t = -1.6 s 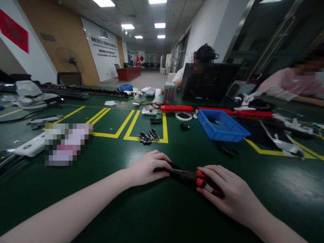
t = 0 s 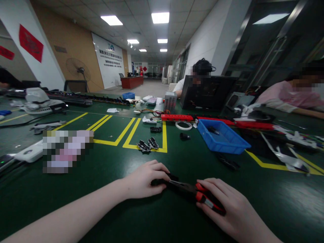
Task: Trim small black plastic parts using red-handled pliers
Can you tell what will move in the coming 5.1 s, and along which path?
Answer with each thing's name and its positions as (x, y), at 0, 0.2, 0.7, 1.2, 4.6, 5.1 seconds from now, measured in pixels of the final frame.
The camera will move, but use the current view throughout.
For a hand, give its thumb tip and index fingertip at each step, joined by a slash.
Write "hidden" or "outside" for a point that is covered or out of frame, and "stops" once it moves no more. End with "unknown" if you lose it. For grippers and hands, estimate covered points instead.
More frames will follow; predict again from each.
red-handled needle-nose pliers: (198, 192) (197, 193) (197, 191) (201, 189) (199, 184) (198, 188)
right hand: (202, 200)/(196, 182) (202, 200)/(196, 182) (200, 198)/(197, 182) (205, 198)/(201, 183) (202, 193)/(199, 175) (203, 197)/(197, 177)

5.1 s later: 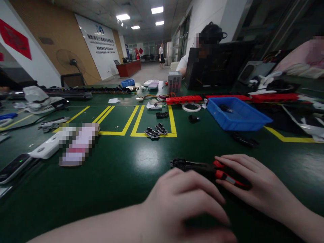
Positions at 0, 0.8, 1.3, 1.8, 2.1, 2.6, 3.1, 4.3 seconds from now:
red-handled needle-nose pliers: (217, 170) (218, 172) (219, 173) (217, 176) stops
left hand: (216, 203)/(211, 201) (182, 173)/(187, 168) (182, 173)/(187, 171) (183, 174)/(187, 171) stops
right hand: (222, 178)/(215, 159) (223, 180)/(217, 162) (222, 181)/(216, 162) (221, 183)/(215, 165) (223, 182)/(216, 165) (221, 184)/(215, 166) (223, 185)/(215, 167) (222, 184)/(211, 163)

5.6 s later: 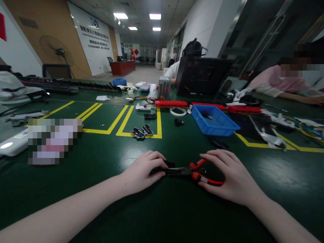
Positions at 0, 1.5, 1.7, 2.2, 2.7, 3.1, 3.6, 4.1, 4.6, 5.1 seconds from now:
red-handled needle-nose pliers: (195, 172) (197, 168) (197, 167) (198, 163) (196, 166) (202, 163) (199, 170) (197, 170) stops
right hand: (201, 177)/(200, 156) (204, 174)/(202, 158) (205, 172)/(203, 155) (205, 168)/(204, 151) (203, 171)/(202, 153) (205, 169)/(205, 154) (203, 174)/(202, 158) (202, 175)/(201, 157) (200, 174)/(200, 157) (199, 175)/(198, 157)

